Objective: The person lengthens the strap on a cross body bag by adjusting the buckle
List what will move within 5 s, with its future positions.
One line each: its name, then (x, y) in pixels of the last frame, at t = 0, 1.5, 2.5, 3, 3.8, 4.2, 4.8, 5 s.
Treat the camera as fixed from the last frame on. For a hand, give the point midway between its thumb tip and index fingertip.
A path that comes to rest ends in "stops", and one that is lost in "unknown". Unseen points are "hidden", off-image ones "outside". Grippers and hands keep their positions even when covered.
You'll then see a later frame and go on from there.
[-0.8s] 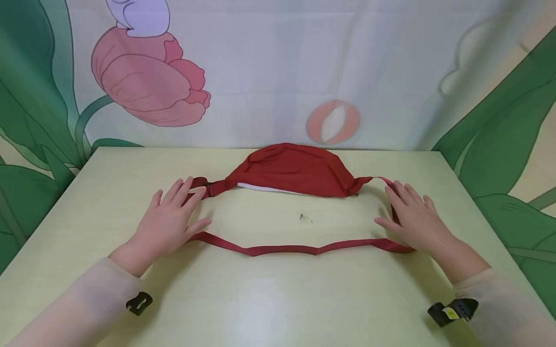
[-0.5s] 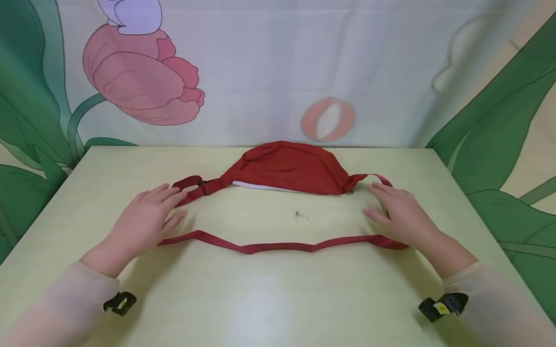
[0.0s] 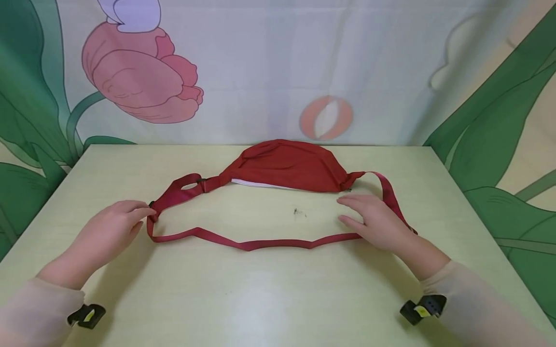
left hand: (159, 217) (220, 201) (232, 201) (225, 194) (228, 199) (231, 199) (234, 200) (235, 200)
right hand: (334, 208) (303, 210) (245, 202) (255, 191) (256, 194) (255, 192) (247, 196) (245, 196)

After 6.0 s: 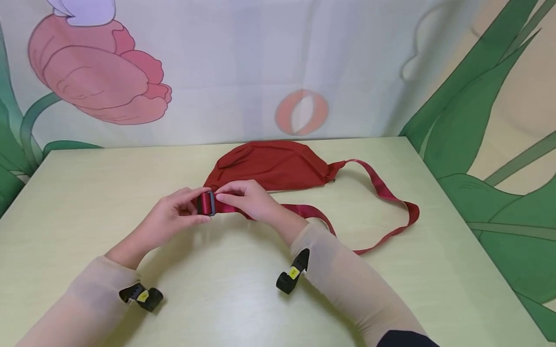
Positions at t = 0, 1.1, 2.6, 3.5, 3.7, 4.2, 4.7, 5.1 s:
left hand: (216, 202) (212, 200) (214, 202) (209, 198) (209, 199) (205, 197) (203, 199) (203, 202)
right hand: (222, 194) (224, 192) (221, 199) (210, 212) (211, 209) (208, 213) (211, 202) (209, 204)

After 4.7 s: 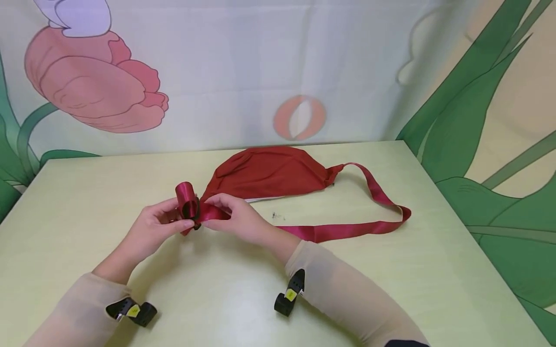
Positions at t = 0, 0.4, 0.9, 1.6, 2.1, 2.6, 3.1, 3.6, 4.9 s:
right hand: (210, 210) (208, 212) (210, 215) (205, 214) (206, 218) (206, 215) (208, 213) (204, 223) (204, 211)

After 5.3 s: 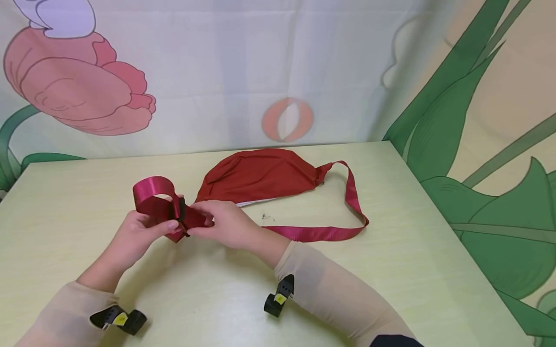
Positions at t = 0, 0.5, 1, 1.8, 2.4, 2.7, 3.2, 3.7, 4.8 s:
left hand: (188, 207) (189, 206) (189, 209) (195, 220) (192, 218) (196, 219) (189, 220) (198, 218) (194, 221)

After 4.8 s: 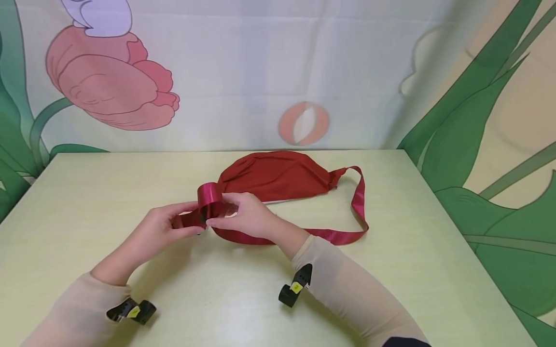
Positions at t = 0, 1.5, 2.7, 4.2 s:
left hand: (209, 216) (209, 214) (191, 220) (212, 210)
right hand: (214, 213) (215, 209) (216, 208) (226, 205)

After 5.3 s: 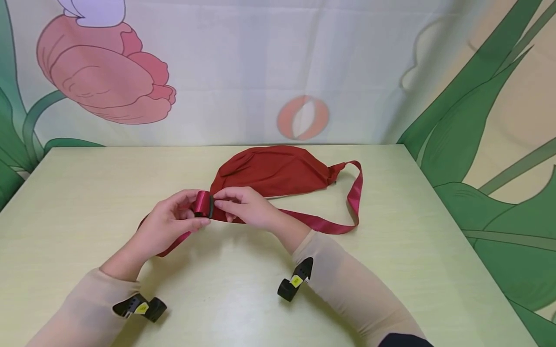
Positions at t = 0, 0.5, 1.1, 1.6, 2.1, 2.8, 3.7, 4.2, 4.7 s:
right hand: (220, 202) (220, 212) (216, 205) (220, 214) (219, 207) (218, 208) (220, 205) (218, 201) (219, 214)

